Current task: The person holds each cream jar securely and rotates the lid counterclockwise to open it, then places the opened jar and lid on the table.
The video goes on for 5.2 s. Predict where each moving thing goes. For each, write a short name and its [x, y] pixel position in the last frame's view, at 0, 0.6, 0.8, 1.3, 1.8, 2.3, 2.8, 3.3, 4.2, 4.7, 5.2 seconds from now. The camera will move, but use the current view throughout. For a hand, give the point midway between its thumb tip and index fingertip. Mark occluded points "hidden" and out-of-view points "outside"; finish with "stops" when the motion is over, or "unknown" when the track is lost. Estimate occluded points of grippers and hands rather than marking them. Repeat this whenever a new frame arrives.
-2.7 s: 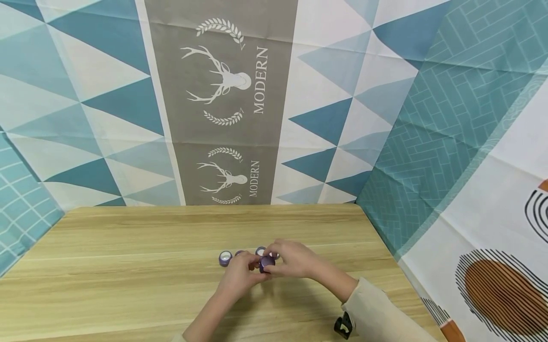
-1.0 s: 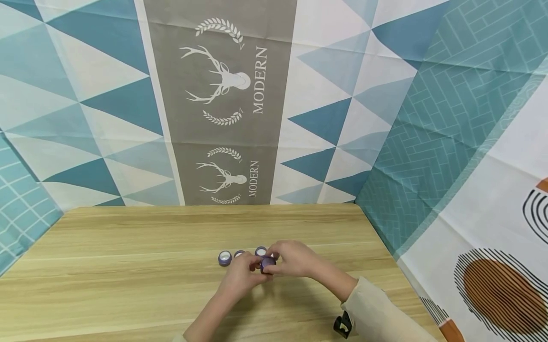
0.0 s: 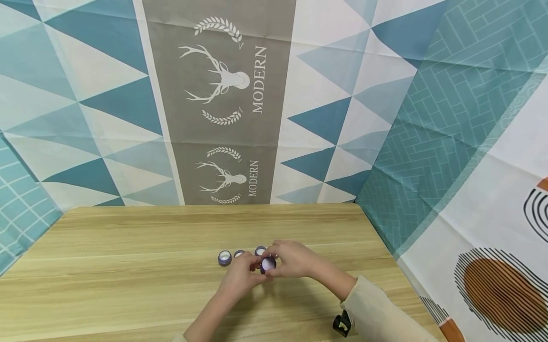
purple jar lid with white lining: [269, 263] [269, 263] [270, 263] [277, 260] [280, 264] [279, 271] stops
left hand: [263, 277] [264, 275] [264, 276] [260, 276] [260, 282] [256, 285] [256, 287] [257, 287] [258, 283] [247, 278] [230, 284]
right hand: [259, 270] [261, 269] [263, 268] [270, 266] [276, 269] [275, 276] [273, 277] [275, 275] [275, 274] [270, 265] [254, 271]

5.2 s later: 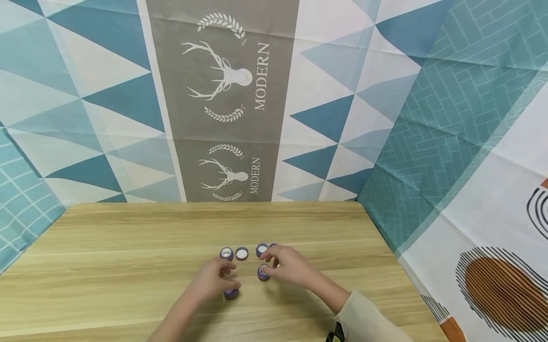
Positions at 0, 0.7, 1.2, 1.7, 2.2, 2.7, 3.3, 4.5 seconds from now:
small purple cream jar with lid: [231, 292] [231, 289] [231, 289] [231, 288] [234, 285] [238, 281] [239, 277] [240, 274]
left hand: [232, 280] [226, 292] [226, 300] [225, 299] [228, 296] [233, 292] [234, 287] [236, 282]
right hand: [255, 268] [240, 280] [232, 286] [228, 289] [225, 289] [229, 288] [230, 282] [233, 278]

